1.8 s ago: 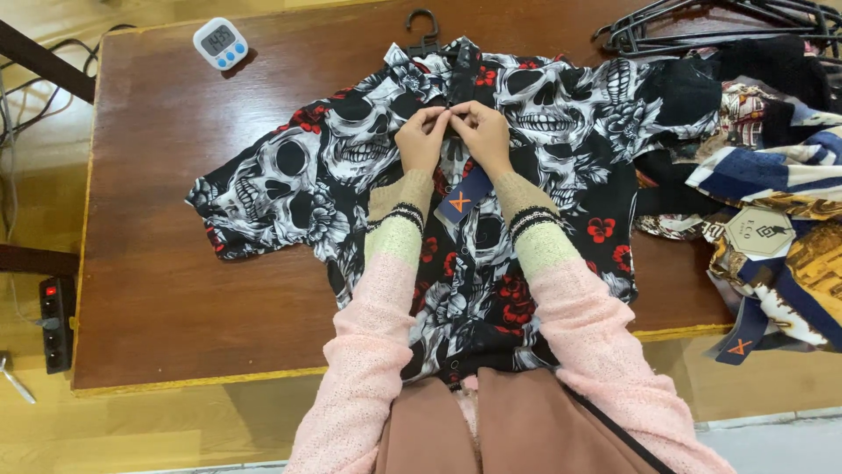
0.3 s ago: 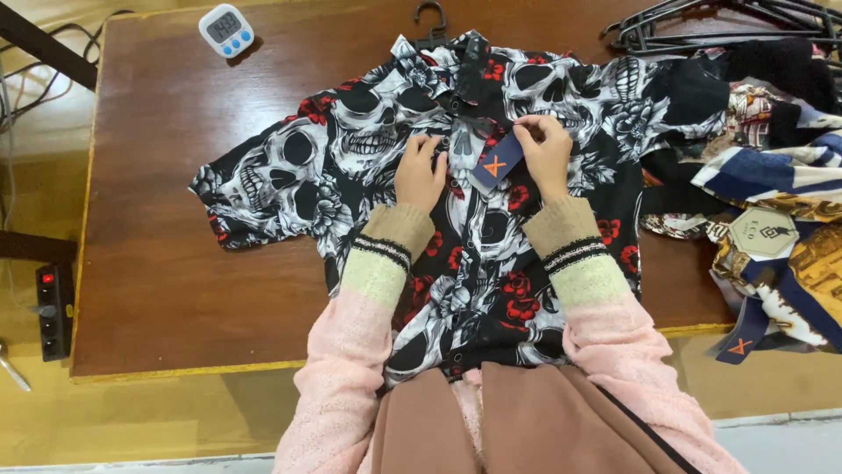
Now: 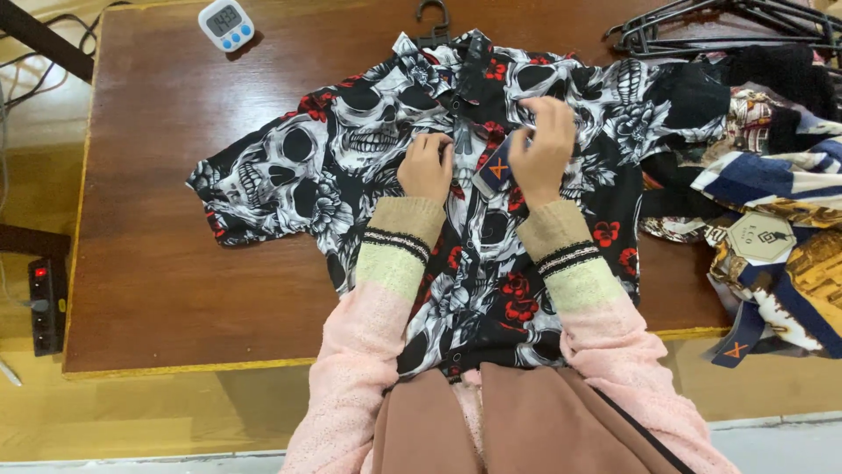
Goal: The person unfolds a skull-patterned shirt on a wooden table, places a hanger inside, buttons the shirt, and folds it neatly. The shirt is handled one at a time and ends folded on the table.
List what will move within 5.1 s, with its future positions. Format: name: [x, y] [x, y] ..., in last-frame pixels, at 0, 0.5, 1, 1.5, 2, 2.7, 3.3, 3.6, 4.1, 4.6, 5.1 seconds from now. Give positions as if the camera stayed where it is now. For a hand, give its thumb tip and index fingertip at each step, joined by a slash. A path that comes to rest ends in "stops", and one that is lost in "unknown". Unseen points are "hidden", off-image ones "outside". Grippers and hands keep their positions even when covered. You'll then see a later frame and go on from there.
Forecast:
left hand: [454, 145]/[449, 142] [453, 142]/[453, 137] [454, 146]/[452, 137] [452, 144]/[450, 139] [443, 144]/[441, 137] [453, 178]/[445, 181] [457, 183]/[452, 178] [466, 179]/[465, 173] [464, 178]/[466, 170] stops
right hand: [522, 128]/[520, 102] [467, 135]/[469, 132] [472, 134]/[462, 138] [458, 147]/[461, 142] [464, 147]/[484, 138] [474, 161]/[497, 166] [474, 160]/[477, 159] [472, 166]/[468, 165] [470, 177]/[470, 159] [476, 168]/[474, 151] [467, 178]/[469, 151]

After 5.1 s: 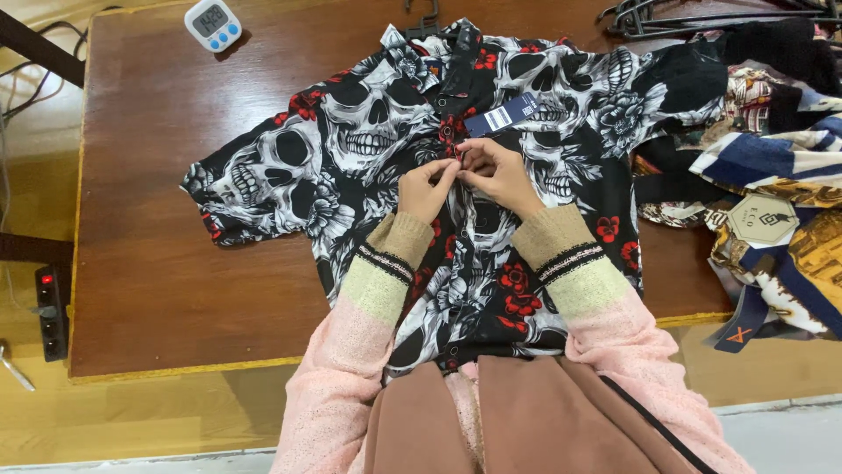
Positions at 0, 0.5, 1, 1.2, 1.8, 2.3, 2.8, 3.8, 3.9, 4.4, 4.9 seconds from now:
black skull-patterned shirt: [468, 204] [469, 206] [469, 212] [465, 194] [459, 200] [460, 197] [463, 190] [466, 188] [462, 188] [460, 190] [464, 222]
black plastic hanger: [426, 18] [426, 18] [426, 18] [426, 18] [426, 18] [426, 18] [426, 18] [426, 18] [426, 18] [426, 18] [432, 58]
left hand: [455, 169]/[456, 162] [453, 171]/[454, 164] [427, 123]/[409, 119] [430, 115]/[405, 85] [397, 168]/[370, 143] [379, 192]/[355, 157] [396, 138]/[378, 118] [327, 83]/[303, 61] [319, 75]/[297, 64] [331, 73]/[309, 68] [361, 113]/[328, 116]
right hand: [460, 174]/[461, 146] [464, 169]/[478, 164] [489, 109]/[497, 110] [470, 107]/[489, 68] [494, 148]/[507, 114] [518, 181]/[535, 147] [548, 104]/[550, 92] [547, 67]/[560, 53] [546, 71]/[558, 53] [565, 60]/[579, 61] [557, 105]/[570, 92]

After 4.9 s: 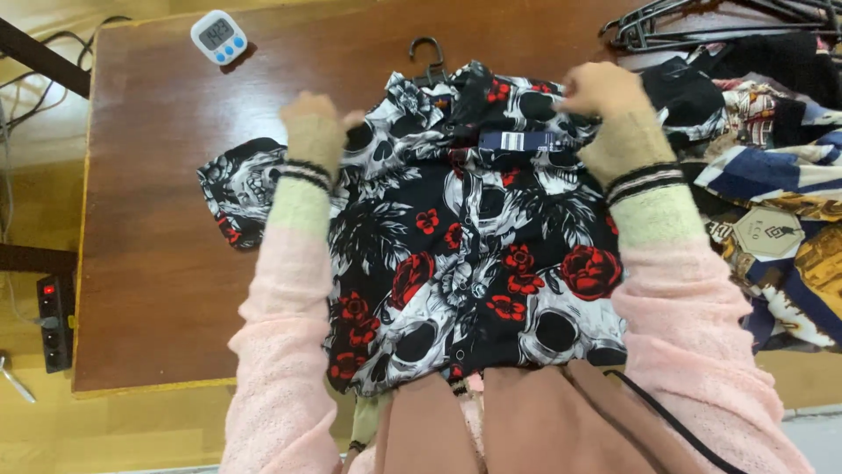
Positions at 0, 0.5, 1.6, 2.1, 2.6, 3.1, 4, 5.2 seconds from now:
black skull-patterned shirt: [463, 226] [458, 213] [456, 191] [456, 186] [469, 199] [464, 210] [469, 209] [470, 185]
black plastic hanger: [430, 65] [432, 43] [431, 12] [431, 12] [431, 12] [431, 12] [431, 12] hidden
left hand: [362, 120]/[329, 123] [384, 72]/[380, 80] [416, 77]/[394, 67] [377, 94]/[355, 85] [408, 133]/[394, 127] [432, 147]/[403, 111] [366, 243]/[335, 215] [405, 290]/[385, 243]
right hand: [553, 111]/[565, 99] [494, 51]/[496, 50] [463, 61]/[483, 27] [469, 78]/[469, 73] [470, 66]/[479, 59] [463, 130]/[491, 76] [583, 211]/[590, 185] [553, 257]/[561, 214]

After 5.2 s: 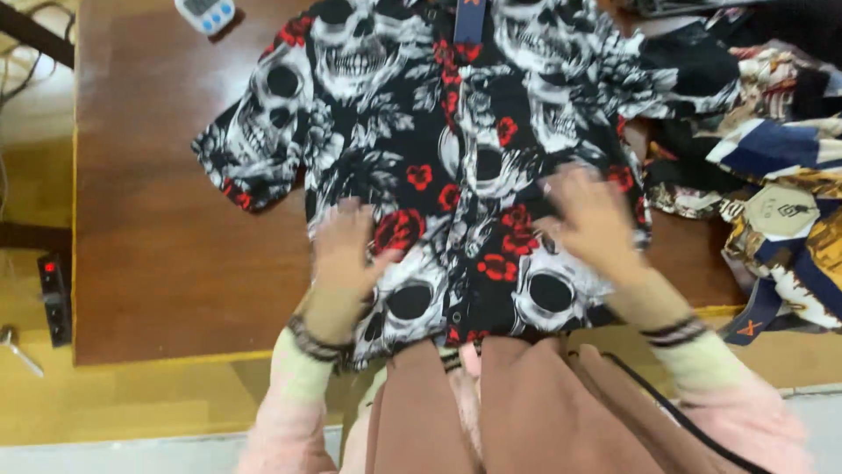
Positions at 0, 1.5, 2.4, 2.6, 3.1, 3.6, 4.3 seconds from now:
black skull-patterned shirt: [460, 161] [456, 151] [468, 184] [469, 161] [465, 162] [467, 160] [448, 247]
left hand: [396, 263]/[376, 216] [426, 247]/[415, 207] [289, 243]/[280, 228] [338, 221]/[301, 202] [379, 243]/[340, 205] [376, 208]/[345, 179] [357, 290]/[347, 283]
right hand: [542, 233]/[550, 191] [466, 227]/[476, 186] [709, 184]/[724, 179] [615, 174]/[684, 147] [574, 193]/[604, 164] [540, 182]/[556, 148] [551, 267]/[546, 259]

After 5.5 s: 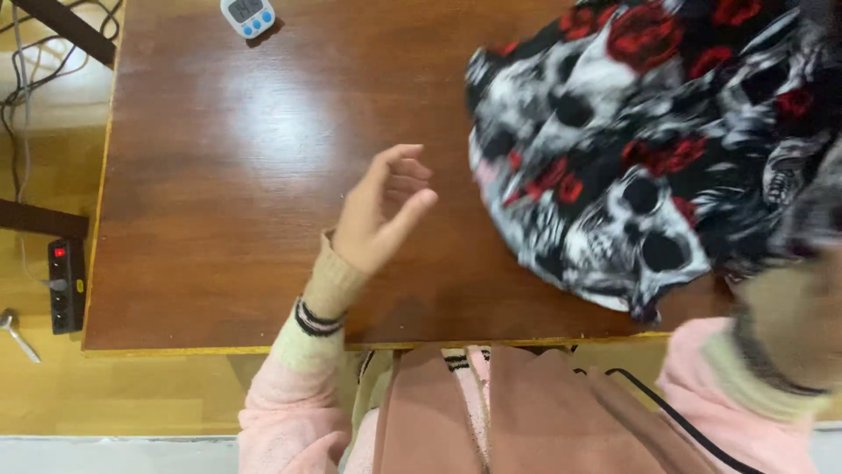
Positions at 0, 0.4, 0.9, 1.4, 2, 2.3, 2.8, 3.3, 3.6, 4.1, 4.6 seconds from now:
black skull-patterned shirt: [658, 151] [525, 153] [414, 199] [440, 188] [443, 192] [442, 190] [443, 198] [445, 197] [442, 217] [441, 216] [437, 200]
black plastic hanger: hidden [359, 85] [154, 216] [201, 181] [194, 200] [194, 200] [194, 200] [183, 196] [196, 197] [262, 202] [262, 202]
left hand: [432, 190]/[419, 143] [444, 199]/[407, 141] [227, 267]/[214, 239] [268, 209]/[263, 199] [248, 271]/[230, 264] [247, 256]/[233, 241] [249, 283]/[210, 282] [246, 173]/[210, 175] [237, 218]/[193, 207] [265, 98]/[264, 94] [173, 49]/[178, 41]
right hand: [724, 157]/[750, 127] [439, 251]/[449, 233] [613, 243]/[616, 234] [664, 157]/[669, 156] [709, 257]/[716, 266] [704, 241]/[709, 236] [830, 261]/outside [597, 144]/[611, 107] [627, 194]/[662, 149] [584, 91]/[584, 84] unknown

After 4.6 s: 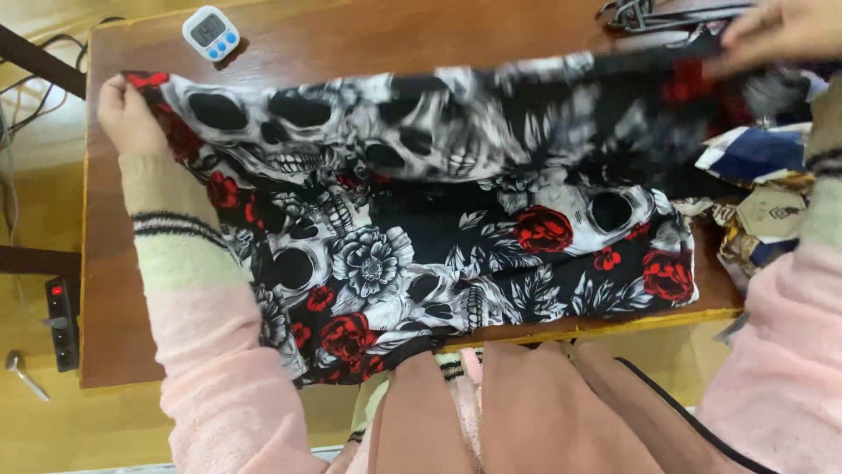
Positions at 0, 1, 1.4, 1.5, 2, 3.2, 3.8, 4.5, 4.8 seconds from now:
black skull-patterned shirt: [421, 204] [432, 193] [430, 196] [428, 196] [431, 186] [434, 168] [431, 169] [433, 170] [435, 203]
left hand: [137, 81]/[140, 72] [272, 298]/[247, 305] [233, 301]/[222, 299] [235, 302]/[222, 298] [362, 362]/[368, 344] [293, 281]/[286, 258] [243, 263]/[246, 258] [237, 293]/[257, 269] [221, 309]/[237, 291]

